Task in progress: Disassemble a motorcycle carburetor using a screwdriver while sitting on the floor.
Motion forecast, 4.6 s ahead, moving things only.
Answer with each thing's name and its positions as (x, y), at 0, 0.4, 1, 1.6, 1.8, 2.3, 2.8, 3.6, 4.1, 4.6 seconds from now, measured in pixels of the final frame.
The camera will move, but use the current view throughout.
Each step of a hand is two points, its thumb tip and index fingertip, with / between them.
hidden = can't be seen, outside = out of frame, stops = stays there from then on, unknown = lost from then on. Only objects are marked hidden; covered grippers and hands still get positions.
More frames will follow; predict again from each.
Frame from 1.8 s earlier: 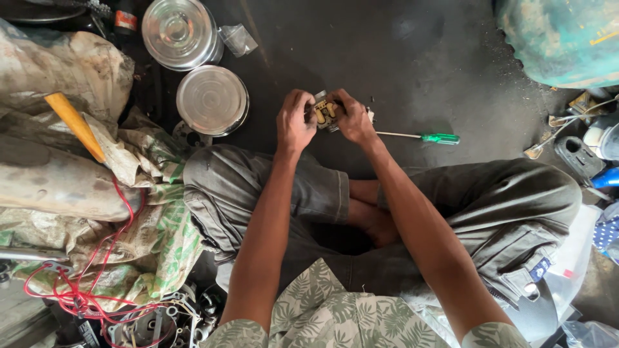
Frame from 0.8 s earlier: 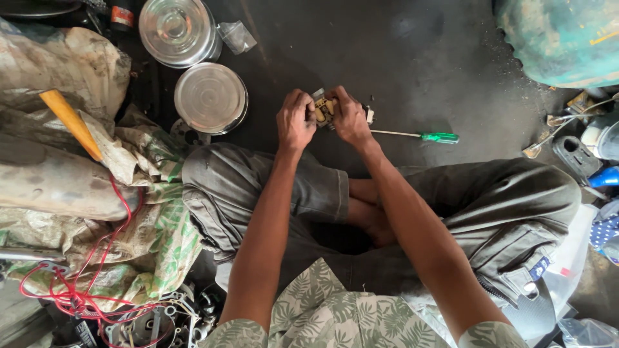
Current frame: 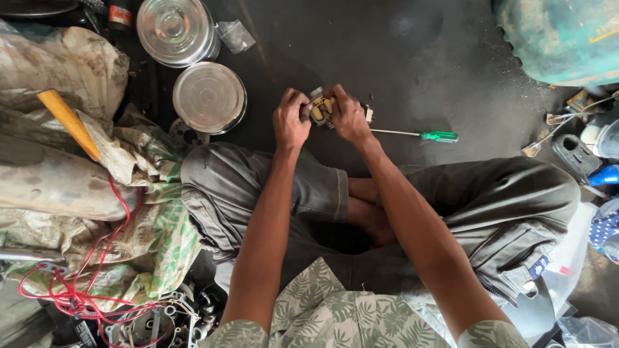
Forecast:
grey metal float bowl: (368, 113) (368, 113) (368, 113) (372, 117) (375, 114) stops
yellow carburetor float: (321, 109) (321, 108) (320, 107) (320, 107) (320, 107) (320, 107) (319, 107) (318, 108) (321, 108) (384, 114)
right hand: (333, 98)/(330, 95) (332, 95)/(329, 92) (367, 107)/(375, 95) (385, 114)/(383, 106) (388, 117)/(388, 109) (397, 121)/(397, 117) (334, 104)/(340, 93) (311, 114)/(331, 92) (313, 113)/(334, 90) (379, 122)/(405, 96)

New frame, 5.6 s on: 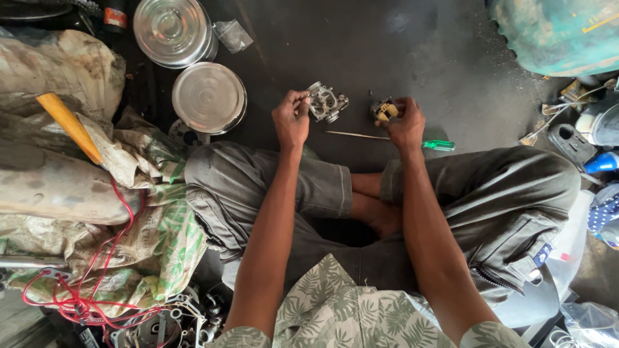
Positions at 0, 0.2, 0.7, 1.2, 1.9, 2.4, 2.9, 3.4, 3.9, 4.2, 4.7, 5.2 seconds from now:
left hand: (309, 97)/(308, 93) (308, 98)/(308, 94) (313, 99)/(308, 96) (317, 104)/(312, 99) (310, 106)/(312, 100) (306, 111)/(313, 106) (305, 109)/(315, 105) (310, 112)/(316, 107) (311, 116)/(318, 105) (311, 116)/(318, 107) (310, 109)/(319, 105) (309, 111)/(318, 104)
right hand: (376, 121)/(398, 101) (385, 112)/(406, 97) (315, 100)/(312, 92) (321, 101)/(323, 94) (349, 106)/(354, 105) (344, 111)/(347, 106) (324, 126)/(322, 114) (328, 125)/(328, 112) (332, 119)/(331, 101) stops

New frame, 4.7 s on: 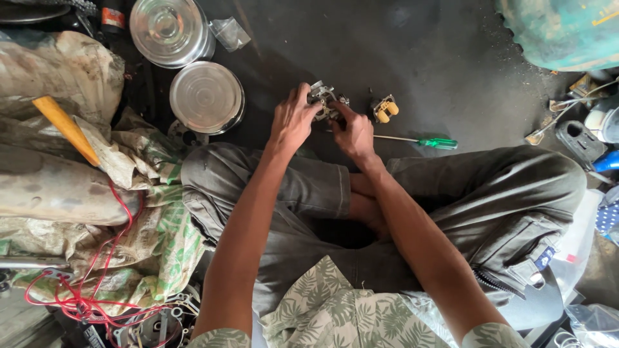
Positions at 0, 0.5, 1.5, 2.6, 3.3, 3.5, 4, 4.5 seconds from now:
left hand: (309, 111)/(318, 107) (308, 113)/(318, 106) (323, 121)/(318, 113) (324, 129)/(321, 119) (327, 122)/(314, 102) (327, 122)/(315, 101) (329, 122)/(306, 80) (328, 121)/(311, 93)
right hand: (331, 122)/(331, 103) (336, 121)/(332, 102) (325, 124)/(324, 110) (331, 123)/(327, 123) (400, 105)/(401, 106) (397, 106)/(400, 109) (375, 95)/(377, 93) (346, 120)/(346, 105)

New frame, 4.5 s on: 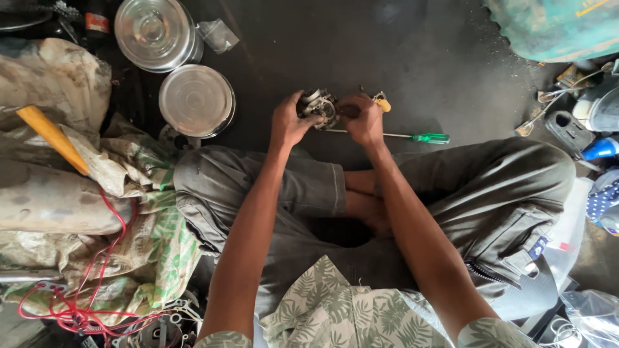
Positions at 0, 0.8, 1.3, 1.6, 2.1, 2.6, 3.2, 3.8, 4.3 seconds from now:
metal carburetor body: (319, 109) (328, 102) (321, 115) (324, 126) (321, 114) (319, 110) (321, 106) (314, 103) (298, 105)
green-handled screwdriver: (415, 137) (415, 137) (415, 137) (415, 137) (415, 137) (415, 137) (415, 137) (415, 137) (430, 147)
left hand: (323, 118)/(305, 90) (319, 111)/(311, 96) (279, 96)/(316, 91) (301, 95)/(324, 98) (304, 97)/(312, 90) (314, 103)/(312, 89) (338, 119)/(313, 86) (334, 113)/(307, 86) (308, 99)/(287, 88)
right hand: (340, 116)/(341, 102) (342, 122)/(339, 137) (351, 132)/(357, 148) (343, 145)/(343, 137) (327, 146)/(321, 132) (343, 151)/(330, 126) (344, 144)/(330, 119) (376, 109)/(377, 103) (397, 136)/(401, 133)

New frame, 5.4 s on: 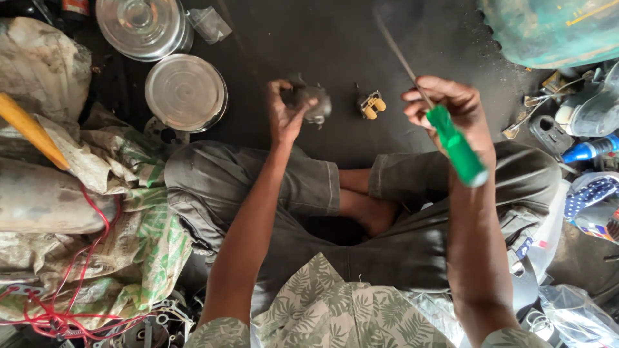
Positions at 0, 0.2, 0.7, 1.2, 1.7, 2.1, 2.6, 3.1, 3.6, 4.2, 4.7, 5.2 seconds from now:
metal carburetor body: (309, 102) (334, 106) (338, 62) (345, 52) (358, 82) (335, 111) (339, 114) stops
green-handled screwdriver: (435, 112) (419, 87) (564, 64) outside (604, 35) (477, 84) (379, 63) (384, 41) (381, 50) (358, 71) (352, 76) (340, 70)
left hand: (315, 99)/(290, 86) (317, 103)/(300, 85) (322, 104)/(314, 90) (370, 90)/(377, 44) (358, 99)/(359, 65) (344, 127)/(332, 96) (354, 136)/(338, 96) (356, 136)/(340, 98) stops
right hand: (425, 116)/(421, 83) (406, 94)/(405, 78) (527, 65)/(515, 68) (570, 63)/(549, 67) (528, 54)/(519, 55) (505, 81)/(485, 72) (484, 35)/(413, 53) (494, 28)/(419, 39) (489, 35)/(418, 48) (491, 6)/(423, 26) (470, 1)/(411, 30) (458, 3)/(390, 43)

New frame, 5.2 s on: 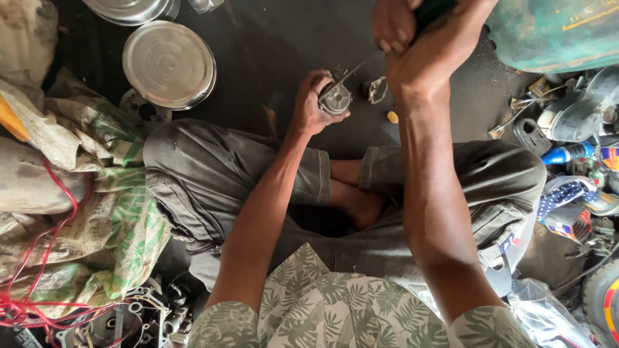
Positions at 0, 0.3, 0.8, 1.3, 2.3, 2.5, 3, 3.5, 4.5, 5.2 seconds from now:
green-handled screwdriver: (397, 37) (414, 29) (408, 38) (405, 35) (433, 48) (431, 45) (421, 39) (483, 73) (492, 66) (474, 56)
right hand: outside/(413, 21) outside outside outside/(455, 37) (559, 18)/(483, 42) (536, 8)/(484, 15) (512, 9)/(513, 24) outside/(551, 55) (611, 44)/(571, 31) (574, 22)/(542, 21)

